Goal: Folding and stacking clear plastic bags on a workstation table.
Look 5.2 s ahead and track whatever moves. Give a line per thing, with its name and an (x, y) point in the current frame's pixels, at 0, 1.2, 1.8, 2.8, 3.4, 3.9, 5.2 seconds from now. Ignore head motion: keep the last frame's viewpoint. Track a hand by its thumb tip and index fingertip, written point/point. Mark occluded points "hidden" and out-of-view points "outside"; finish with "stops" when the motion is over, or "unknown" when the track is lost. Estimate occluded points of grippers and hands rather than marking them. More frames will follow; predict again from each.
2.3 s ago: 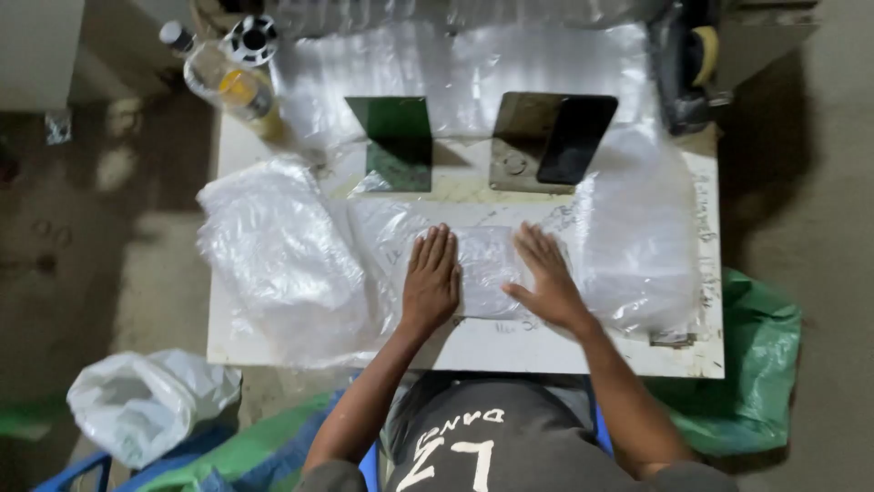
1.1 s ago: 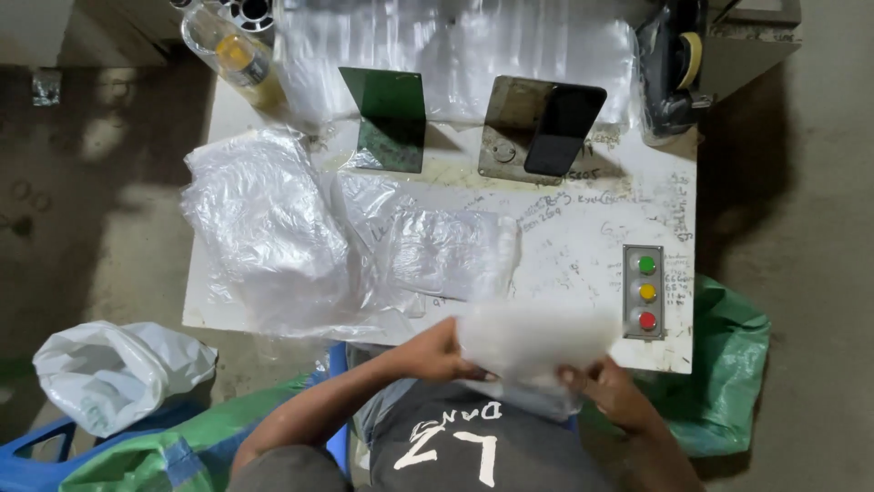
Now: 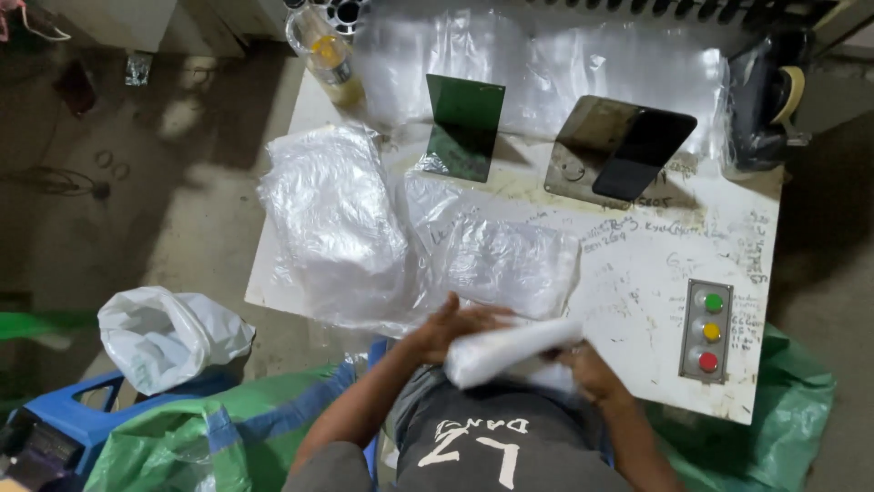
stack of clear plastic bags: (513, 351) (518, 266) (520, 273) (563, 319) (577, 314) (579, 323) (502, 330)
single clear plastic bag: (430, 219) (430, 219) (430, 219) (457, 235) (546, 288) (529, 284) (518, 297)
left hand: (450, 292)/(515, 316) (505, 261)/(486, 219) (508, 264)/(475, 220) (482, 273)/(478, 274) (470, 255)/(509, 271) (465, 251)/(469, 256) (483, 283)/(478, 285)
right hand: (548, 357)/(540, 349) (521, 267)/(556, 234) (504, 286)/(523, 275) (583, 341)/(580, 322) (577, 349)/(579, 321) (580, 350)/(581, 319) (514, 331)/(502, 307)

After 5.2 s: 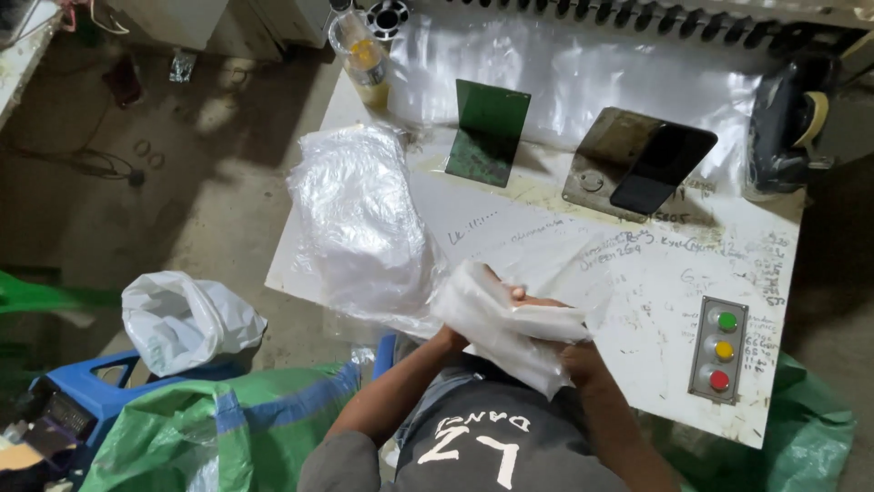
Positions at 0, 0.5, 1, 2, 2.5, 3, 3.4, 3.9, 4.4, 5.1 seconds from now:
stack of clear plastic bags: (508, 323) (558, 299) (561, 303) (504, 287) (545, 286) (536, 286) (526, 330) (515, 343) (508, 334) (470, 266)
single clear plastic bag: (526, 294) (529, 290) (550, 280) (509, 286) hidden hidden hidden hidden hidden hidden
left hand: (492, 280)/(487, 281) (488, 276)/(488, 293) (510, 295)/(534, 280) (598, 377)/(591, 369) (532, 296)/(541, 262) (523, 296)/(517, 262) (538, 296)/(542, 267) (529, 305)/(513, 296) (519, 300)/(510, 297) (477, 287)/(472, 283)
right hand: (520, 324)/(509, 301) (556, 331)/(554, 303) (546, 304)/(581, 280) (606, 272)/(607, 268) (508, 288)/(511, 253) (550, 291)/(570, 262) (553, 287)/(557, 282) (540, 299)/(552, 299) (586, 288)/(578, 292) (828, 127)/(798, 150)

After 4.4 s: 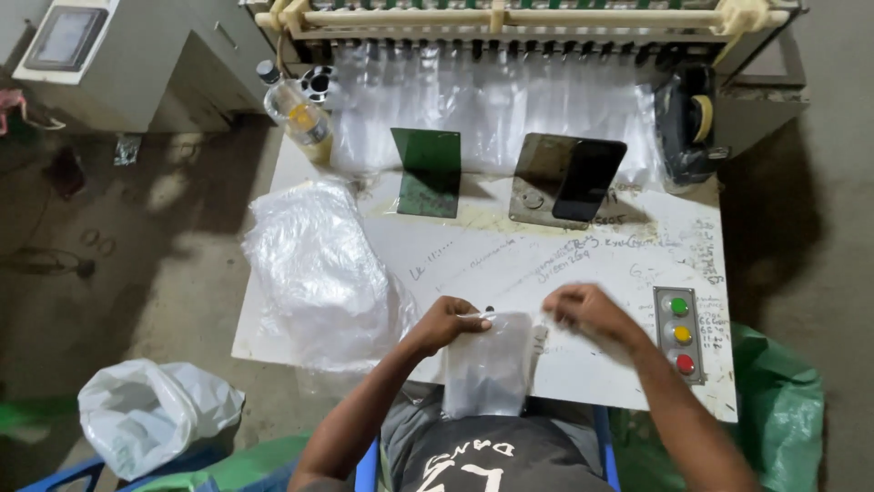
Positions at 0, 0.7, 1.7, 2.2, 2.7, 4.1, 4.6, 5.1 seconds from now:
stack of clear plastic bags: (488, 362) (437, 302) (521, 318) (498, 226) stops
stack of clear plastic bags: (403, 102) (403, 102) (403, 102) (403, 102) (415, 103) (535, 323) (517, 324) (508, 332)
stack of clear plastic bags: (574, 107) (574, 107) (574, 107) (574, 107) (557, 111) (646, 273) stops
left hand: (489, 327)/(481, 325) (444, 322)/(438, 318) (523, 292)/(522, 295) (340, 150)/(349, 191) (397, 108)/(394, 129) (486, 326)/(489, 316) (480, 327)/(477, 340) (484, 326)/(473, 319)
right hand: (550, 304)/(543, 309) (723, 130)/(705, 151) (509, 318)/(520, 297) (648, 168)/(671, 176) (586, 136)/(605, 133) (561, 318)/(562, 295) (528, 390)/(573, 318) (509, 350)/(507, 326)

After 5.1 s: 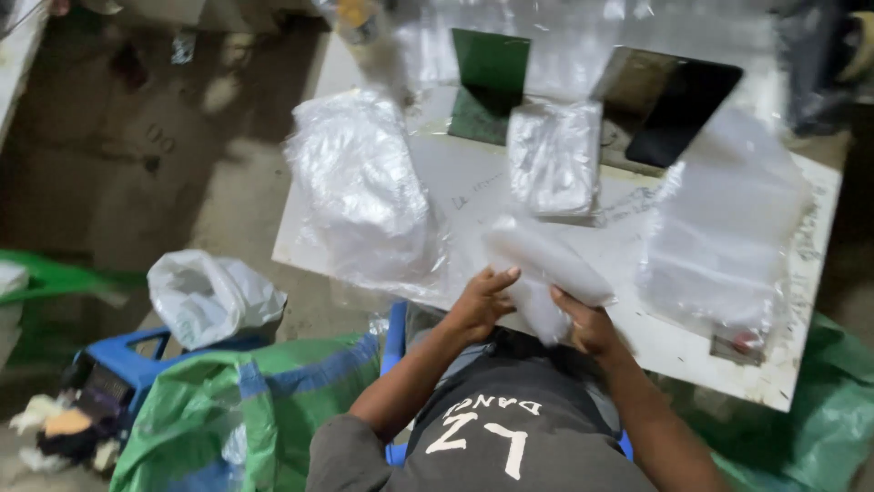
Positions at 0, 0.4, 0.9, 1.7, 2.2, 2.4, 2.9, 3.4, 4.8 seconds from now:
stack of clear plastic bags: (546, 271) (501, 298) (518, 304) (561, 299) (610, 298) (525, 336) (539, 316) (532, 256) (528, 262)
single clear plastic bag: hidden (400, 259) (405, 259) (523, 286) (522, 285) (523, 285) (526, 279) (534, 249) (567, 274)
left hand: (521, 261)/(510, 254) (474, 271)/(462, 245) (406, 239)/(406, 243) (512, 306)/(501, 278) (485, 287)/(482, 292) (513, 289)/(500, 290) (507, 275)/(513, 262) (576, 310)/(579, 304) (529, 282)/(532, 242)
right hand: (544, 290)/(546, 265) (516, 316)/(516, 289) (553, 348)/(541, 288) (572, 339)/(575, 301) (628, 307)/(640, 288) (569, 325)/(564, 302) (570, 329)/(561, 302) (572, 299)/(582, 287) (491, 291)/(515, 238)

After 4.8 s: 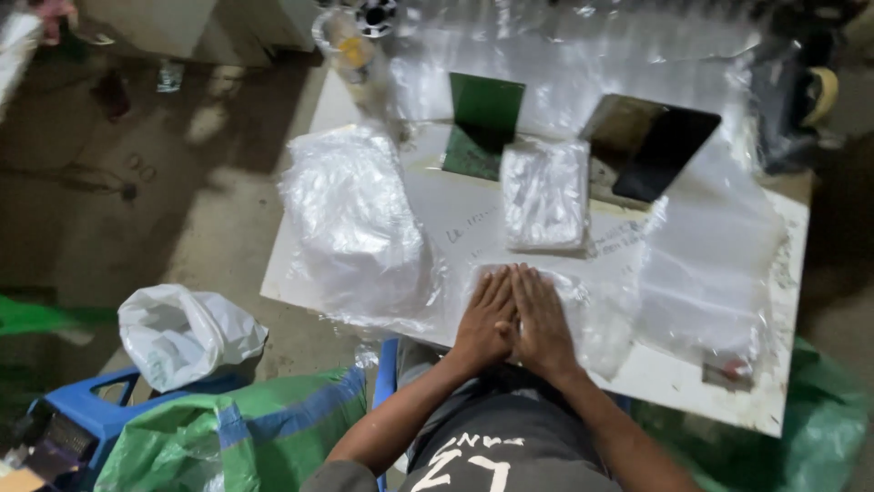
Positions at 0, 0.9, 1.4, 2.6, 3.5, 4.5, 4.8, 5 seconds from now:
stack of clear plastic bags: (710, 260) (700, 260) (620, 443) (555, 331) (540, 309) (537, 306) (517, 359) (532, 347)
left hand: (527, 318)/(528, 278) (531, 317)/(528, 294) (564, 433)/(572, 409) (504, 383)/(497, 307) (515, 315)/(514, 281) (509, 319)/(468, 277) (434, 304)/(434, 292) (371, 265)/(354, 263)
right hand: (491, 328)/(513, 274) (710, 257)/(743, 247) (659, 413)/(657, 380) (560, 362)/(586, 328) (503, 323)/(513, 285) (560, 323)/(562, 292) (557, 380)/(520, 340) (577, 392)/(541, 339)

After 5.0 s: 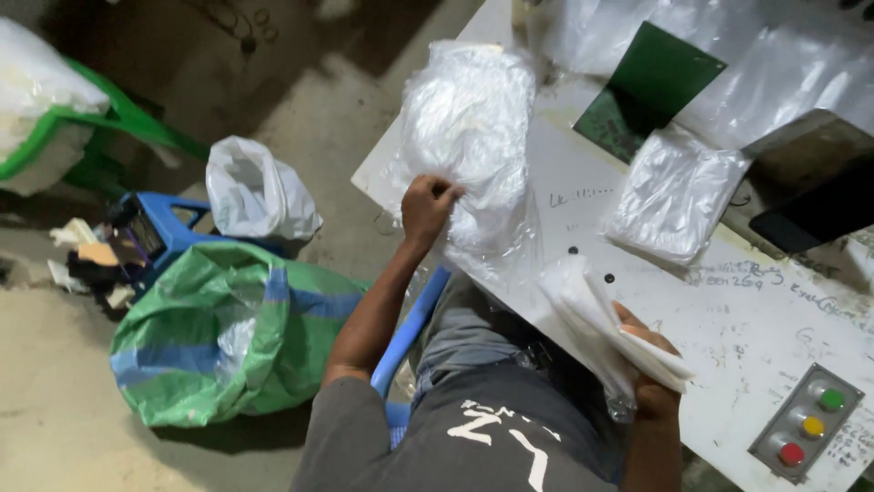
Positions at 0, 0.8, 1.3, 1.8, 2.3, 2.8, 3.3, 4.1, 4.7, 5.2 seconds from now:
stack of clear plastic bags: (608, 328) (722, 396) (692, 369) (679, 368) (606, 328) (636, 331) (623, 338) (646, 327) (620, 299) (609, 290)
single clear plastic bag: (478, 225) (637, 323) (653, 320) (650, 320) (634, 317) (625, 322) (618, 327) (641, 309) (622, 296) (610, 288)
left hand: (463, 189)/(447, 180) (591, 270)/(628, 314) (602, 292)/(587, 290) (592, 291)/(584, 295) (577, 309)/(576, 307) (581, 310)/(581, 308) (578, 316)/(572, 308) (591, 316)/(614, 306) (648, 381)/(647, 380) (647, 417)/(653, 412)
right hand: (640, 387)/(621, 324) (726, 446)/(754, 414) (687, 404)/(705, 372) (682, 425)/(694, 369) (608, 355)/(625, 333) (629, 354)/(639, 340) (629, 363)/(646, 342) (628, 350)/(635, 339) (667, 343)/(663, 335) (628, 325)/(629, 313)

